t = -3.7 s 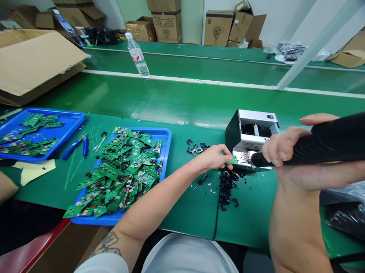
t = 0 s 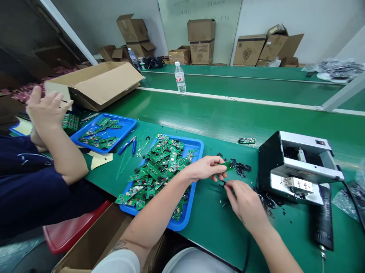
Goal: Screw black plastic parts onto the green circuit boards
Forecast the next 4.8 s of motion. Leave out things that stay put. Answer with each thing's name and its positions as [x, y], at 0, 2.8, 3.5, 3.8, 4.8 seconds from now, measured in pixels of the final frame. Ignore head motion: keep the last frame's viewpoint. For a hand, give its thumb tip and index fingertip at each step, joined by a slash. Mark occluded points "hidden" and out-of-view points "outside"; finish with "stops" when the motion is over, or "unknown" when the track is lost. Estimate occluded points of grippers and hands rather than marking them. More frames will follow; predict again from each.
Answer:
black electric screwdriver: [324, 220] outside outside outside hidden
green circuit board: [226, 165] [269, 184] stops
small black plastic part: [225, 184] [274, 184] stops
left hand: [230, 169]/[225, 172] [272, 182]/[266, 181] stops

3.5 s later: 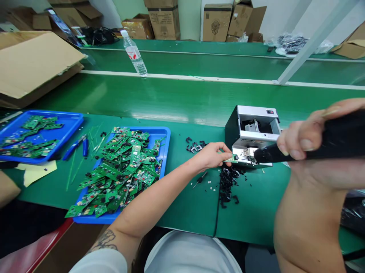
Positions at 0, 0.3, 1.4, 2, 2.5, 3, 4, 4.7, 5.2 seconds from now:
black electric screwdriver: [316, 125] [304, 120] hidden [327, 145] [315, 134] [307, 133] [321, 155] [269, 180] [274, 176]
green circuit board: [232, 159] [231, 158] [231, 159] [232, 159] [231, 157] [231, 158] [221, 157] [213, 171] [220, 177]
left hand: [234, 156]/[231, 157] [234, 155]/[231, 157] [233, 155]/[230, 157] [233, 156]/[231, 157] [233, 155]/[231, 156] [233, 155]/[231, 156] [220, 156]/[222, 154] [220, 168]/[218, 171] [223, 176]/[224, 176]

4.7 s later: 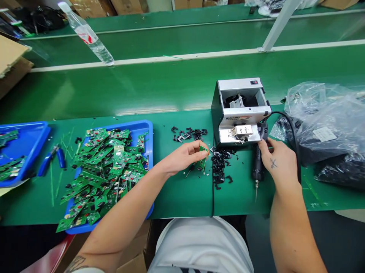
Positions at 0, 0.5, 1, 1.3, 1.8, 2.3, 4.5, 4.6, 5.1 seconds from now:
black electric screwdriver: [259, 155] [263, 151] [263, 151] [263, 151] [263, 151] [263, 151] [326, 94] [321, 95] [306, 88]
green circuit board: [202, 157] [211, 162] [219, 177] [220, 179] [221, 179] [220, 172] [218, 140] stops
small black plastic part: hidden hidden [227, 179] [228, 179] [229, 179] [228, 171] [223, 139] stops
left hand: [209, 153]/[208, 156] [213, 160]/[215, 160] [220, 175]/[223, 176] [221, 177]/[225, 176] [222, 175]/[225, 177] [223, 169]/[225, 171] [219, 137]/[219, 137] stops
right hand: [260, 142]/[263, 140] [237, 184]/[229, 177] [230, 178]/[229, 184] [228, 177]/[229, 186] [228, 175]/[232, 186] [231, 170]/[228, 176] unknown

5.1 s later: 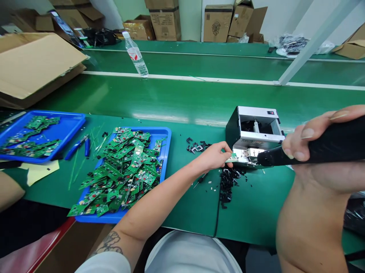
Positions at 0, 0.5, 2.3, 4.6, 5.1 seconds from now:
black electric screwdriver: [320, 129] [306, 121] hidden hidden hidden
green circuit board: [232, 158] [230, 157] [230, 158] [196, 118] [197, 118]
left hand: [231, 156]/[231, 156] [231, 156]/[231, 155] [231, 156]/[231, 156] [202, 126]/[205, 119] [164, 149]/[159, 145]

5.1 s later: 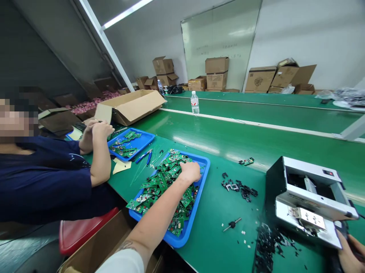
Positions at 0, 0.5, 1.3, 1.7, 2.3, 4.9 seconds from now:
green circuit board: hidden [210, 161] [233, 182] [250, 204] [253, 210] [278, 212]
small black plastic part: hidden hidden [238, 195] [262, 207] [264, 211] [283, 212]
left hand: [201, 175]/[197, 170] [208, 163]/[208, 164] [230, 182]/[233, 185] [246, 202]/[253, 203] [247, 206]/[257, 207] [269, 209]/[276, 208]

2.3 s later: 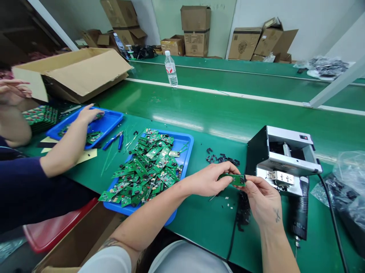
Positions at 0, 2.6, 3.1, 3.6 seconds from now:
black electric screwdriver: [301, 211] hidden hidden [352, 159]
green circuit board: [236, 180] [257, 177] stops
small black plastic part: [245, 179] [261, 177] stops
left hand: [231, 178]/[240, 178] [250, 177]/[255, 174] stops

